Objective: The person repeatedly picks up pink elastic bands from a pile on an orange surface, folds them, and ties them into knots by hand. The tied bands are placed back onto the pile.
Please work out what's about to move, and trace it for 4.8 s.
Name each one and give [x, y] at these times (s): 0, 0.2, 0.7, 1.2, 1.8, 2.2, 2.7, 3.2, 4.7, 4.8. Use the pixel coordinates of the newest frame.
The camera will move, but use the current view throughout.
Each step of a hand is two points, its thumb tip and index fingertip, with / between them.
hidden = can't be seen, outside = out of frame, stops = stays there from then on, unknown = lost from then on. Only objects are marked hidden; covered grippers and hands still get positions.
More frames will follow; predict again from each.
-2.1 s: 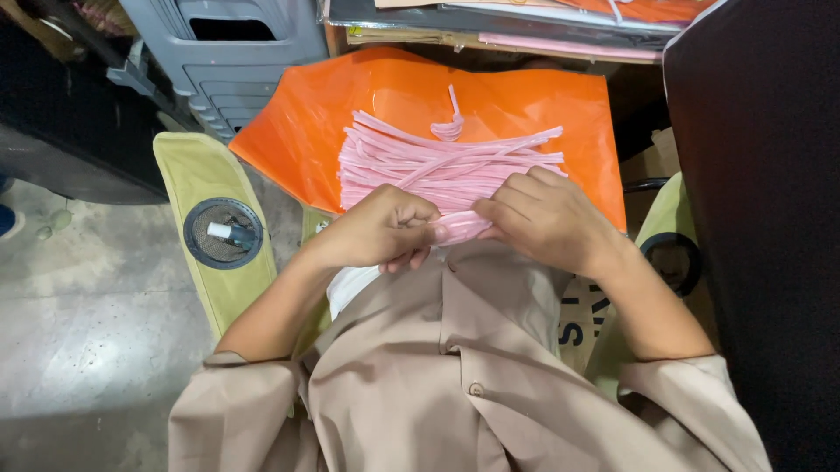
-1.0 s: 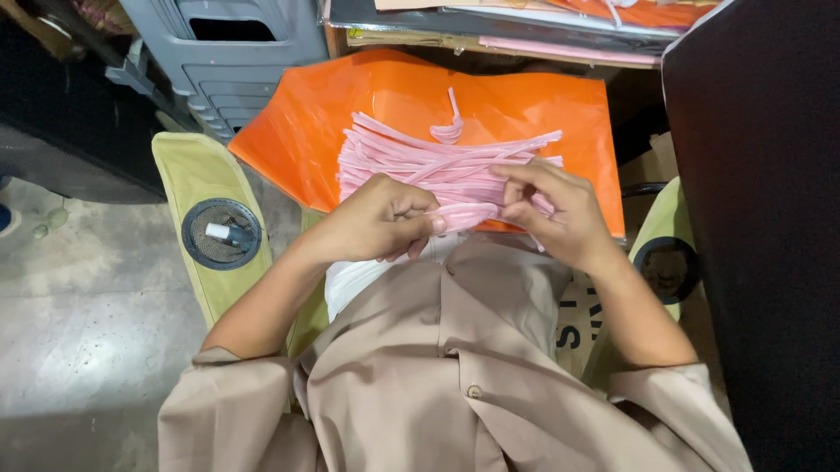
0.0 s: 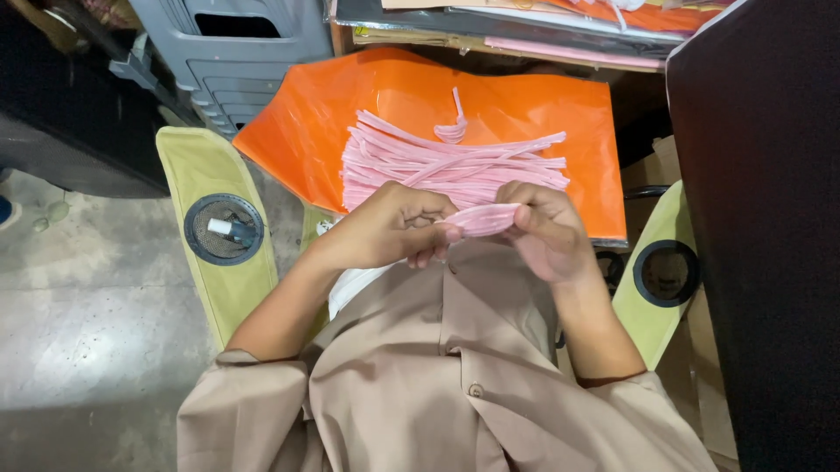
pink pipe-cleaner petal: [480, 220] [481, 223] [473, 236] [478, 252] [485, 207] [493, 206] [501, 217] [494, 223] [467, 190] [462, 183]
left hand: [454, 235]/[457, 244] [456, 238]/[459, 252] [444, 251]/[476, 245] [455, 259]/[469, 262] [477, 235]/[478, 246] [493, 230]/[484, 254] [495, 242]/[489, 263] [497, 244]/[497, 272] [474, 210]/[474, 248] [468, 212]/[467, 246]
right hand: [516, 213]/[515, 228] [516, 206]/[508, 219] [505, 211]/[499, 227] [498, 223]/[492, 241] [488, 185]/[486, 168] [493, 195]/[466, 184] [488, 198]/[488, 198] [483, 222]/[470, 189] [471, 174]/[455, 158] [464, 177]/[459, 148]

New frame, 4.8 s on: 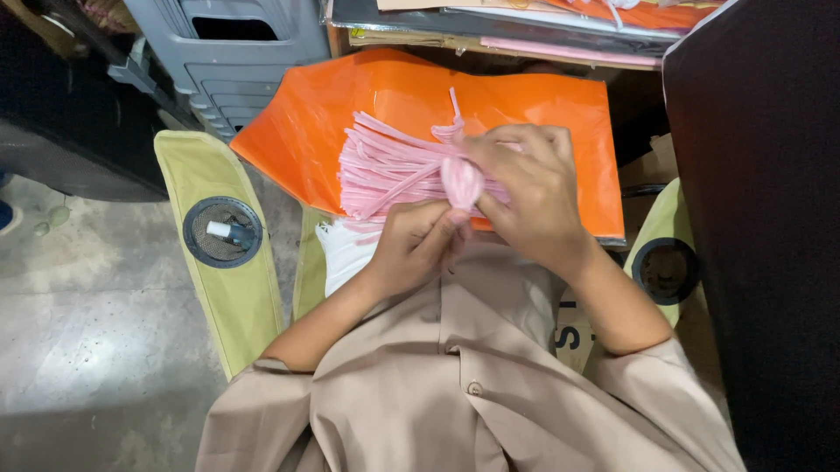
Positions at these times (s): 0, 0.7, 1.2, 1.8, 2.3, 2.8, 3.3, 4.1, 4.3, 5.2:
pink pipe-cleaner petal: [461, 184] [466, 191] [468, 189] [468, 202] [468, 209] [468, 220] [470, 218] [459, 210] [468, 216] [439, 233]
left hand: [467, 212]/[467, 246] [454, 203]/[454, 203] [452, 202]/[454, 207] [465, 219]/[456, 215] [466, 221]/[455, 223] [468, 235]/[460, 242] [470, 231]/[458, 236] [461, 228]/[454, 234] [467, 221]/[479, 206] [453, 244]/[449, 253]
right hand: [462, 178]/[457, 149] [469, 213]/[469, 210] [469, 205]/[470, 202] [468, 220]/[471, 223] [463, 225]/[472, 226] [465, 237]/[476, 245] [469, 232]/[475, 239] [460, 232]/[460, 230] [457, 235]/[457, 233] [460, 247]/[469, 249]

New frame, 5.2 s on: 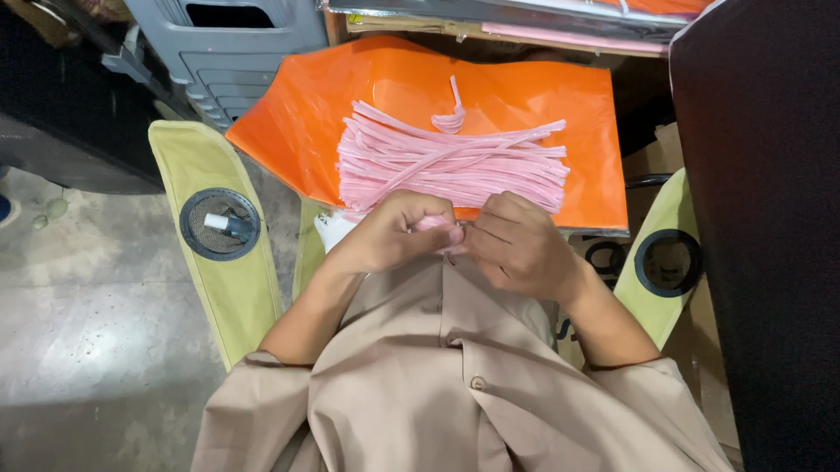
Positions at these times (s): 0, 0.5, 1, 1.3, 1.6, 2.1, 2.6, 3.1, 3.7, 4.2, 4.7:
pink pipe-cleaner petal: [440, 227] [447, 215] [451, 210] [438, 122] [435, 98] stops
small bunch of pink pipe cleaners: hidden hidden hidden hidden hidden [459, 165] [440, 155] [414, 171] [399, 166] [443, 191] [470, 201]
left hand: [453, 238]/[449, 247] [441, 195]/[427, 230] [448, 191]/[441, 207] [436, 97]/[425, 122] [426, 110]/[420, 101] [430, 187]/[426, 179] [382, 156]/[384, 160] [343, 126]/[348, 126] [248, 130]/[254, 136] [384, 156]/[388, 156] [464, 198]/[469, 203]
right hand: [461, 241]/[471, 243] [470, 223]/[461, 222] [469, 207]/[463, 207] [493, 117]/[480, 109] [482, 156]/[475, 146] [494, 156]/[491, 153] [508, 168]/[502, 165] [469, 198]/[459, 198] [508, 190]/[498, 191] [501, 183]/[507, 188] [489, 185]/[497, 208]

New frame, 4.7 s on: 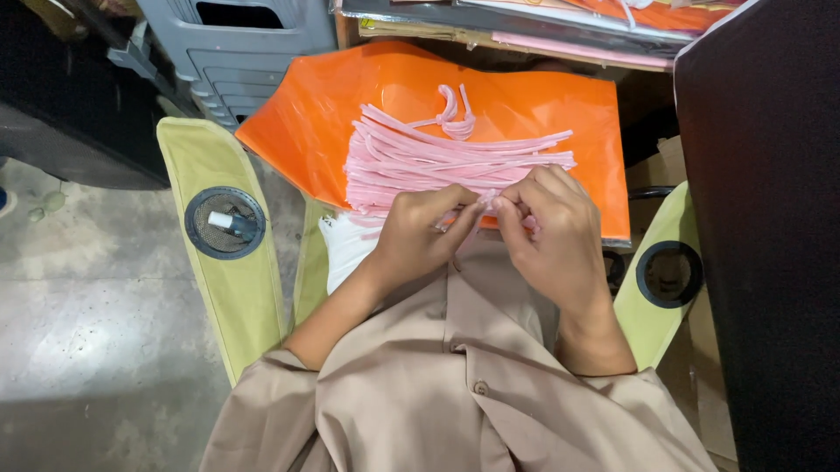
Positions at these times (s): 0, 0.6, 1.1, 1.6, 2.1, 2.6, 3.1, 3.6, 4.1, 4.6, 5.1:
small bunch of pink pipe cleaners: [480, 210] [486, 213] [464, 253] [456, 252] [467, 252] [469, 239] [457, 246] [414, 195] [396, 210] [436, 223] [401, 229]
left hand: [475, 206]/[480, 211] [483, 209]/[497, 210] [491, 201]/[504, 213] [491, 203]/[500, 216] [498, 212]/[493, 222] [510, 198]/[513, 220] [496, 184]/[495, 215] [378, 125]/[406, 136] [332, 143]/[349, 159] [427, 188]/[452, 202] [346, 172]/[362, 182]
right hand: [500, 195]/[508, 217] [509, 192]/[500, 195] [503, 180]/[503, 173] [491, 185]/[501, 168] [498, 184]/[498, 190] [501, 185]/[505, 188] [503, 183]/[499, 182] [419, 238]/[430, 185] [426, 242]/[432, 246] [443, 242]/[427, 211] [438, 252]/[434, 288]

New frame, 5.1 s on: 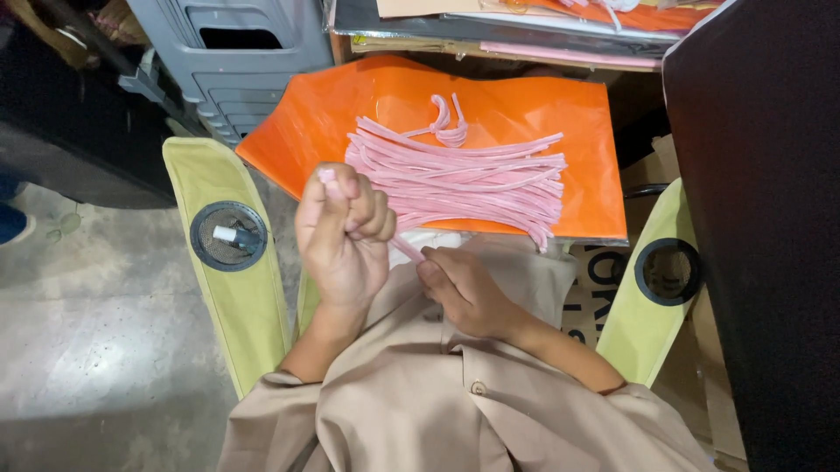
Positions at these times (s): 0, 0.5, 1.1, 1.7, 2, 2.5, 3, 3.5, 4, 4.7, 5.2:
small bunch of pink pipe cleaners: [390, 236] [379, 238] [374, 236] [374, 223] [387, 212] [439, 199] [462, 213] [475, 221] [482, 231] [425, 193] [452, 204]
left hand: [333, 183]/[349, 192] [317, 185]/[333, 197] [314, 179]/[329, 192] [321, 168]/[342, 181] [337, 167]/[363, 170] [422, 175]/[446, 177] [467, 192]/[478, 228] [474, 217]/[462, 255] [489, 238]/[482, 262] [415, 181]/[442, 190] [442, 192]/[466, 199]
right hand: [429, 258]/[427, 293] [414, 268]/[417, 305] [410, 272]/[411, 309] [419, 255]/[408, 283] [446, 235]/[444, 237] [476, 212]/[472, 206] [480, 192]/[480, 196] [477, 212]/[483, 215] [481, 212]/[476, 219] [437, 208]/[441, 207] [470, 215]/[468, 220]

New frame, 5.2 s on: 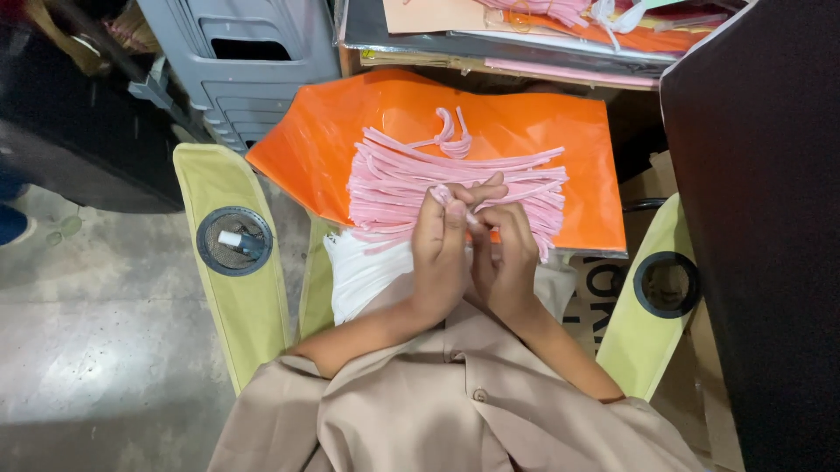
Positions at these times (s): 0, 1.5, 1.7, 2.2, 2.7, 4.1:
small bunch of pink pipe cleaners: [459, 210] [510, 181] [500, 177] [467, 173] [458, 207] [458, 218]
single pink pipe cleaner: hidden [487, 207] [489, 203] [467, 195] [462, 206] [456, 214]
left hand: [451, 198]/[474, 205] [475, 205]/[493, 202] [475, 202]/[493, 201] [451, 195]/[461, 193] [426, 201]/[436, 201] [298, 166]/[307, 160]
right hand: [476, 221]/[474, 226] [523, 203]/[529, 215] [513, 199]/[523, 208] [494, 210]/[484, 191] [488, 217]/[486, 200] [586, 203]/[590, 204]

